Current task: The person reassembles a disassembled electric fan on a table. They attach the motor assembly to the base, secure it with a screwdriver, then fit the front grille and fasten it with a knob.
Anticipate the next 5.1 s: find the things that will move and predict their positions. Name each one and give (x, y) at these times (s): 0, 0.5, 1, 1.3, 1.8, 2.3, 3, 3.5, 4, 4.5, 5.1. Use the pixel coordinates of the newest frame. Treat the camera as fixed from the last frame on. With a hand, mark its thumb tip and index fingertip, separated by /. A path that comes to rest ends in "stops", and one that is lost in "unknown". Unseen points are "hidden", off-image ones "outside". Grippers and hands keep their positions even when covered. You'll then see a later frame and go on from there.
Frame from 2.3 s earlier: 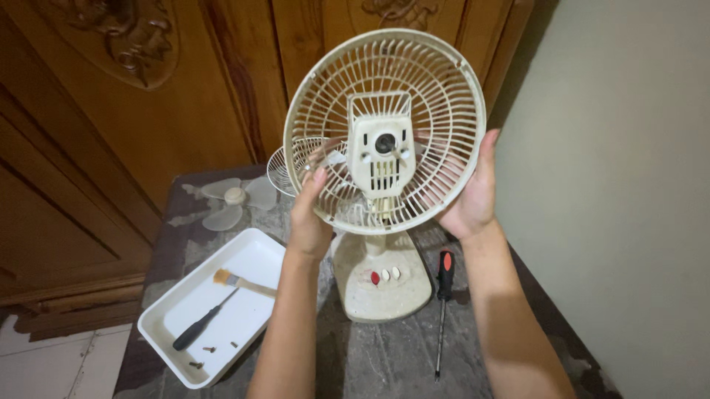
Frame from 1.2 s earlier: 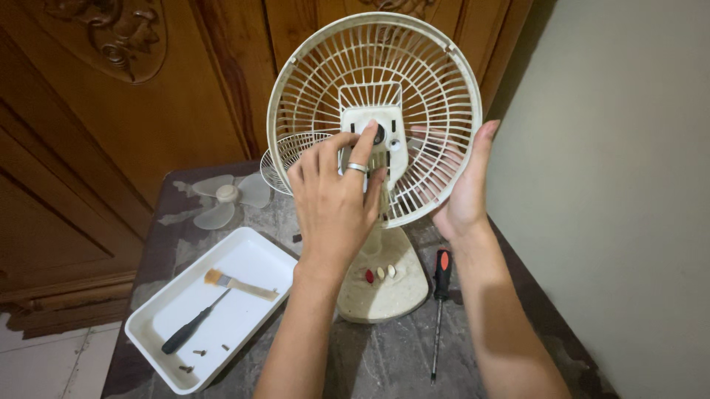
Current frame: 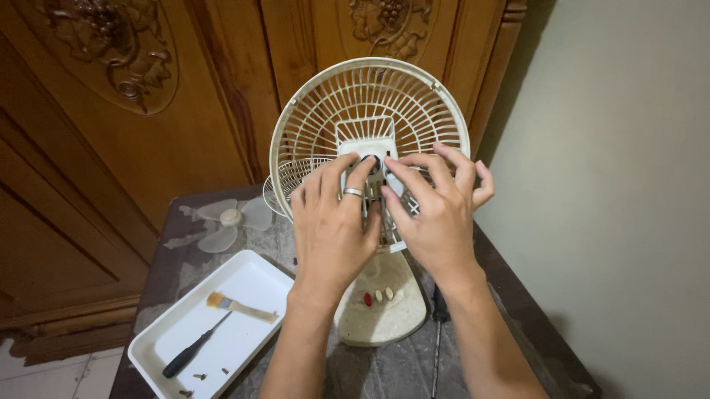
cream rear fan grille: (369, 153) (367, 152) (370, 154) (372, 154) (375, 154) (371, 157) (368, 158) (373, 156) (378, 169) stops
left hand: (374, 210)/(367, 160) (372, 206)/(364, 158) (374, 208)/(371, 160) (376, 208)/(373, 163) (376, 211)/(374, 166) (376, 208)/(368, 164) (375, 204)/(370, 166) (371, 202)/(369, 164) (283, 255)/(284, 225) (179, 359)/(181, 334) (161, 387)/(172, 369)
right hand: (385, 191)/(386, 166) (383, 191)/(385, 162) (383, 190)/(387, 163) (383, 188)/(388, 165) (386, 189)/(387, 172) (388, 186)/(390, 169) (388, 186)/(390, 170) (393, 182)/(398, 165) (350, 214)/(353, 200) (224, 344)/(217, 328) (227, 368)/(228, 362)

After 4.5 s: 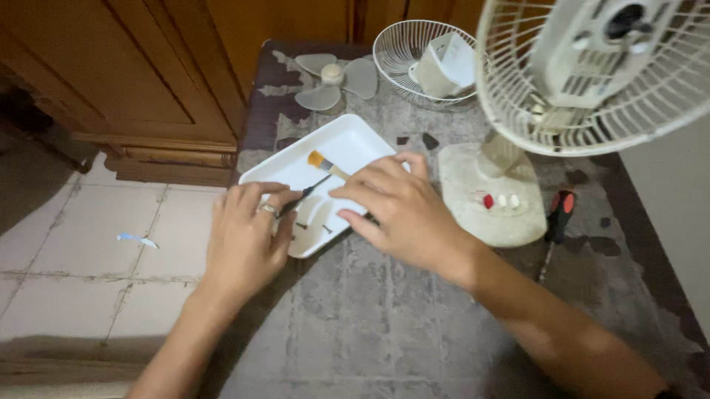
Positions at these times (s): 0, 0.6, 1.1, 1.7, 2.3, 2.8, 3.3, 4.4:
cream rear fan grille: (605, 55) (605, 55) (605, 55) (605, 55) (605, 55) (605, 55) (636, 2) (625, 2)
small dark screw: (292, 236) (292, 236) (292, 236) (281, 246) (308, 213) (614, 82) (685, 56) (647, 61)
left hand: (290, 218)/(295, 194) (269, 237)/(280, 224) (256, 235)/(263, 223) (261, 236)/(261, 229) (273, 227)/(275, 207) (469, 176)/(496, 118) (596, 116)/outside (593, 118)/(653, 2)
right hand: (344, 216)/(338, 198) (329, 238)/(328, 232) (306, 224)/(304, 212) (285, 249)/(285, 242) (314, 218)/(320, 212) (635, 93)/(637, 73) outside/(709, 46) (675, 70)/(676, 51)

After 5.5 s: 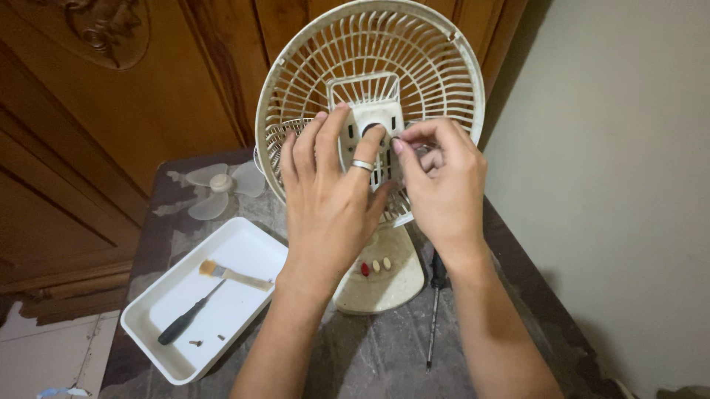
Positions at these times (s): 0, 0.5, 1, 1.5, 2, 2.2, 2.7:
cream rear fan grille: (369, 114) (367, 116) (366, 116) (366, 147) stops
red and black screwdriver: (436, 297) (436, 297) (436, 297) (436, 297) (436, 297) (455, 281) (490, 253)
small dark screw: (394, 137) (397, 138) (394, 142) (401, 143) (408, 143) stops
left hand: (385, 190)/(378, 130) (380, 188)/(377, 132) (388, 188)/(377, 131) (424, 185)/(417, 159) (462, 271)/(458, 263) (458, 282)/(455, 261) (477, 270)/(488, 223)
right hand: (399, 143)/(406, 136) (396, 143)/(410, 131) (404, 142)/(419, 131) (425, 175)/(428, 168) (464, 255)/(462, 237) (463, 259)/(467, 237) (487, 237)/(484, 224)

